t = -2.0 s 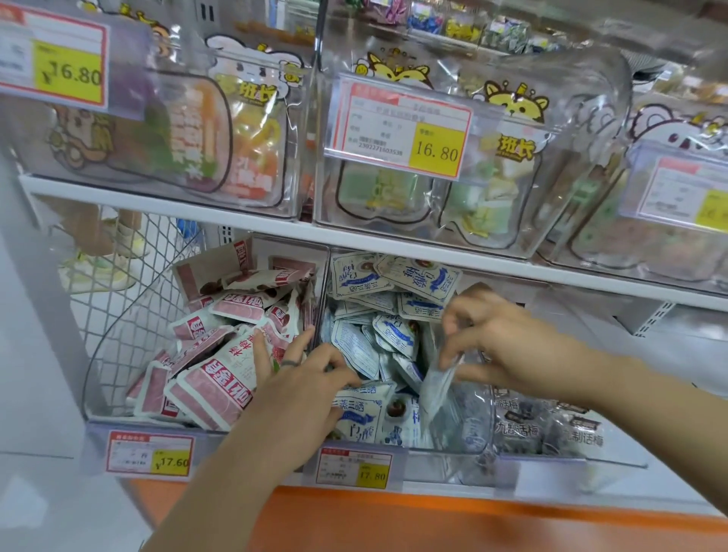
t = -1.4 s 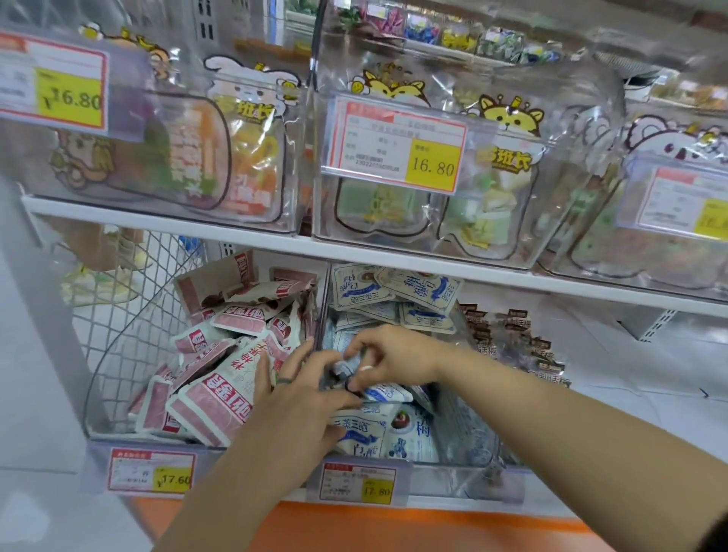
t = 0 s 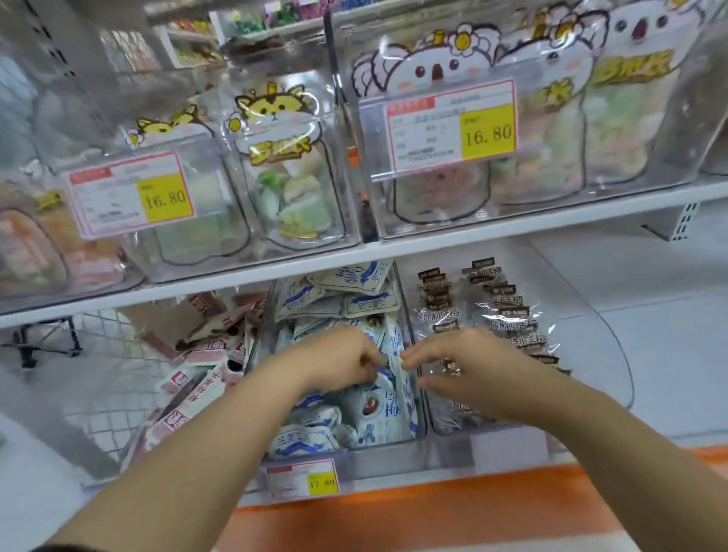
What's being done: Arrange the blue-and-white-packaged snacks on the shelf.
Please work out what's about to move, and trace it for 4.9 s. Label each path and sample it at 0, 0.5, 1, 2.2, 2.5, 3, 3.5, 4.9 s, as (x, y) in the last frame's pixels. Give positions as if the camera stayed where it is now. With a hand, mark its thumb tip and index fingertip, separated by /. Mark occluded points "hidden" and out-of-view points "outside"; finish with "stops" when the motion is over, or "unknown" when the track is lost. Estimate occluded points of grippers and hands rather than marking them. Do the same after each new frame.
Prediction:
bunch of blue-and-white snack packets: hidden (369, 369) (356, 363) (507, 314) (433, 391) (470, 348) (464, 353) (474, 333)
left hand: (370, 371)/(388, 365) (380, 368)/(382, 353) (338, 331)/(349, 330) (380, 364)/(362, 374) (384, 379)/(373, 392) (401, 347)/(402, 314) (405, 308)/(429, 313) (401, 394)/(378, 365)
right hand: (412, 378)/(391, 365) (411, 374)/(391, 360) (414, 366)/(392, 354) (509, 303)/(508, 290) (446, 408)/(434, 380) (487, 327)/(466, 323) (477, 329)/(457, 323) (478, 312)/(480, 304)

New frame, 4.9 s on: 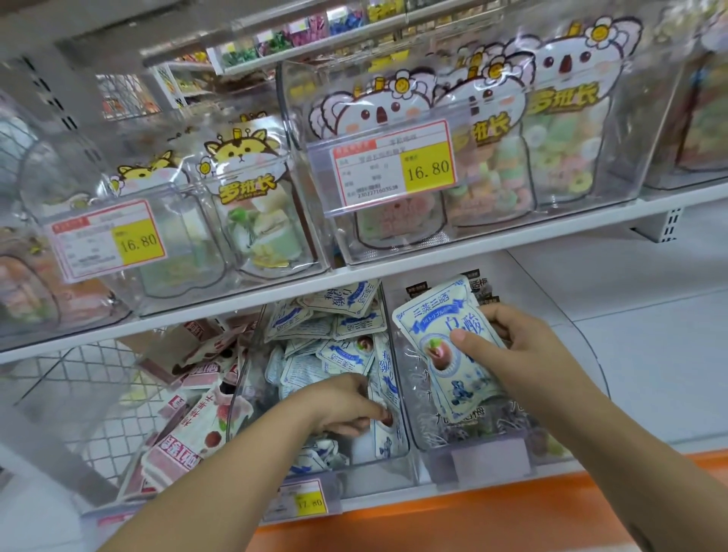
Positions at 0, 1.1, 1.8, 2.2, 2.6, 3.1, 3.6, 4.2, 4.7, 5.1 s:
bunch of blue-and-white snack packets: (447, 351) (391, 371) (342, 410) (343, 410) (346, 397) (351, 408) (356, 442) (360, 436) stops
left hand: (388, 412)/(368, 382) (328, 318)/(363, 317) (345, 438)/(348, 387) (340, 431)/(345, 404) (340, 402)/(337, 398) (353, 390)/(341, 390) (364, 425)/(377, 424) (359, 356)/(352, 365) (378, 397)/(378, 401) (356, 395)/(365, 385)
right hand: (449, 330)/(452, 322) (408, 361)/(393, 344) (328, 430)/(328, 391) (345, 399)/(353, 381) (353, 391)/(328, 328) (384, 443)/(380, 444) (391, 467)/(370, 434) (404, 475)/(384, 453) (399, 468)/(382, 450) (370, 385)/(361, 375)

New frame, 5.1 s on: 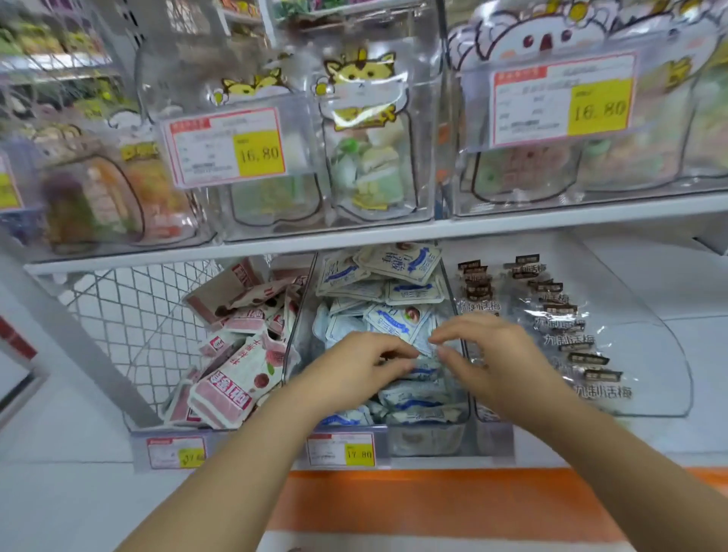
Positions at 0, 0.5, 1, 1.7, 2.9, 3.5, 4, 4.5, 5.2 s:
bunch of blue-and-white snack packets: (399, 261) (389, 259) (393, 323) (279, 327) (284, 349) (235, 317) (258, 326) (284, 338) (231, 317)
blue-and-white snack packet: hidden hidden hidden hidden (280, 276) (328, 274) (320, 345) (308, 354) hidden
left hand: (415, 360)/(422, 352) (400, 357)/(414, 353) (312, 302)/(328, 293) (277, 307)/(290, 296) (271, 326)/(305, 312) (235, 306)/(234, 298) (272, 320)/(250, 289) (301, 330)/(284, 296) (232, 304)/(227, 291)
right hand: (436, 351)/(426, 340) (419, 280)/(413, 256) (432, 295)/(411, 295) (378, 306)/(374, 266) (333, 316)/(312, 316) (351, 288)/(341, 278) (357, 295)/(363, 311) (332, 278)/(320, 286) (376, 313)/(381, 287)

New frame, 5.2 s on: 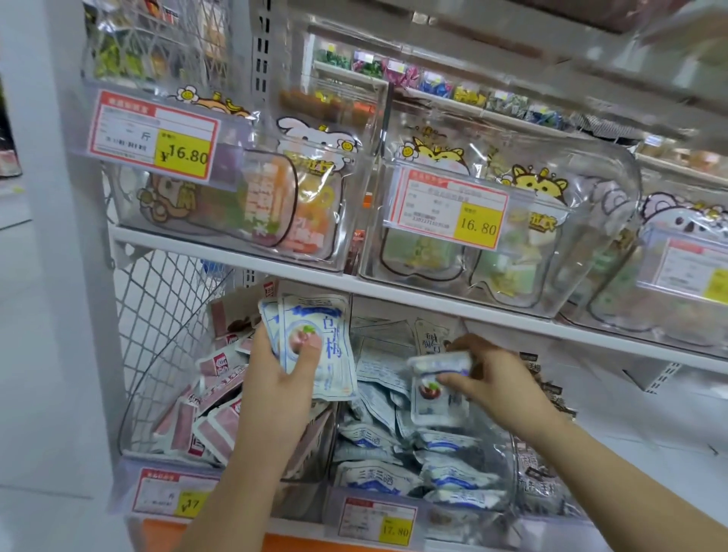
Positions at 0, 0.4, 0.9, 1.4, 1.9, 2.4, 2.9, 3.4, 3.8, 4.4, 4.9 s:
bunch of blue-and-white snack packets: (312, 345) (313, 341) (313, 336) (301, 333) (297, 333) (298, 333) (309, 336) (298, 333) (305, 336) (299, 336) (298, 330)
blue-and-white snack packet: (439, 387) (430, 399) hidden hidden hidden hidden hidden hidden hidden hidden hidden
blue-and-white snack packet: (382, 366) (382, 366) (366, 373) (382, 375) (380, 396) (391, 367) (392, 402) (385, 402) (369, 405) (362, 416) (369, 420)
left hand: (317, 332)/(308, 315) (318, 325)/(298, 304) (313, 321)/(303, 308) (299, 315)/(281, 297) (294, 317)/(280, 296) (297, 317)/(283, 298) (307, 322)/(296, 308) (297, 314)/(277, 296) (307, 318)/(295, 301) (302, 318)/(275, 293) (299, 312)/(275, 292)
right hand: (435, 377)/(443, 352) (451, 412)/(438, 414) (374, 397)/(367, 359) (377, 367)/(385, 360) (378, 398)/(377, 379) (391, 376)/(391, 345) (378, 385)/(380, 340) (391, 402)/(385, 381) (364, 398)/(362, 396) (342, 424)/(350, 426) (368, 388)/(355, 392)

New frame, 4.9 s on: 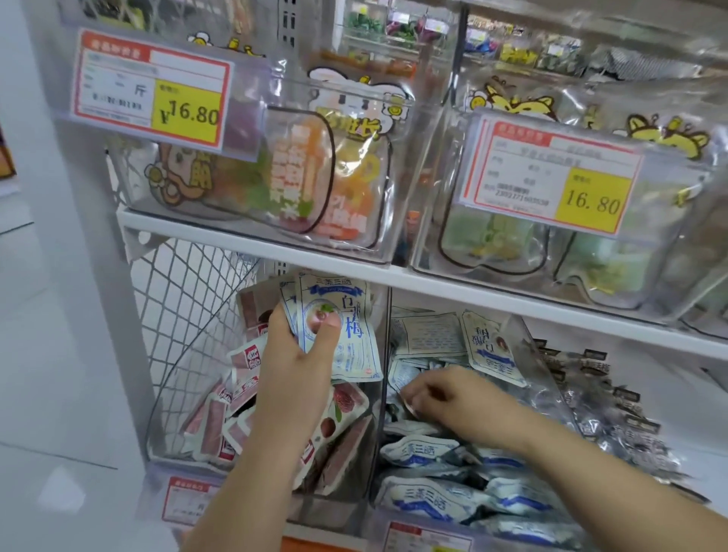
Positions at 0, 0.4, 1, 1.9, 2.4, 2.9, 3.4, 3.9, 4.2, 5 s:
bunch of blue-and-white snack packets: (333, 327) (344, 329) (348, 339) (337, 338) (433, 380) (531, 378) (513, 420) (510, 422) stops
blue-and-white snack packet: hidden hidden (447, 377) (406, 402) hidden hidden hidden hidden hidden hidden
bunch of blue-and-white snack packets: hidden hidden hidden hidden hidden hidden hidden (466, 385) (463, 382) (435, 357)
left hand: (335, 307)/(307, 283) (348, 311)/(312, 283) (347, 323)/(337, 304) (336, 322)/(329, 311) (454, 376)/(405, 308) (530, 376)/(509, 317) (479, 426)/(507, 395) (463, 376)/(432, 336) (463, 378)/(427, 359) (409, 311)/(413, 309)
right hand: (411, 390)/(396, 393) (410, 357)/(415, 305) (450, 381)/(442, 351) (408, 406)/(431, 405) (514, 414)/(493, 393) (525, 462)/(509, 449) (540, 420)/(522, 372) (529, 425)/(504, 392) (527, 428)/(505, 393) (523, 419)/(497, 381)

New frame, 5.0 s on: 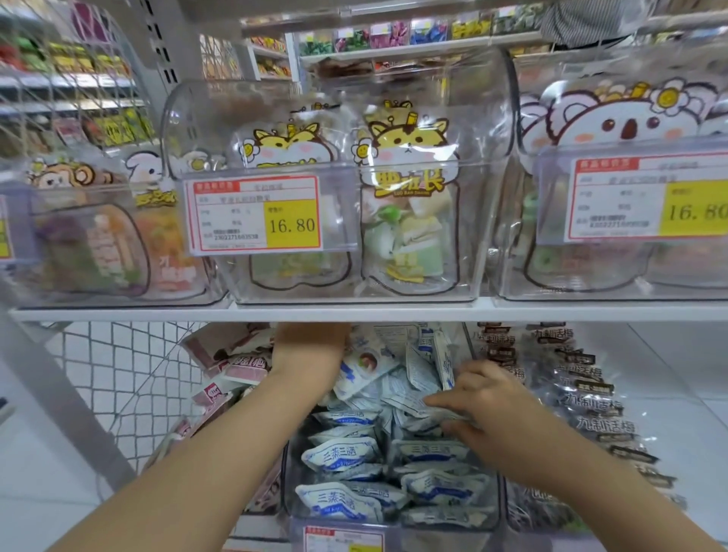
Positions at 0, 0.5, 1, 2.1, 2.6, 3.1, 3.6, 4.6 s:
bunch of blue-and-white snack packets: (364, 362) (378, 355) (394, 346) (587, 406) (571, 434) (543, 449) (506, 463) (562, 471)
blue-and-white snack packet: hidden hidden hidden (457, 446) (520, 494) (464, 455) hidden hidden
left hand: (327, 325)/(338, 321) (465, 366)/(434, 358) (377, 333)/(361, 355) (448, 437)/(429, 359) (421, 464)/(486, 487) (475, 432)/(464, 384) (518, 491)/(472, 411) (438, 521)/(439, 481)
right hand: (431, 408)/(408, 376) (429, 418)/(409, 381) (429, 417)/(411, 378) (606, 383)/(597, 371) (590, 425)/(546, 420) (563, 429)/(532, 408) (539, 488)/(530, 404) (536, 513)/(542, 433)

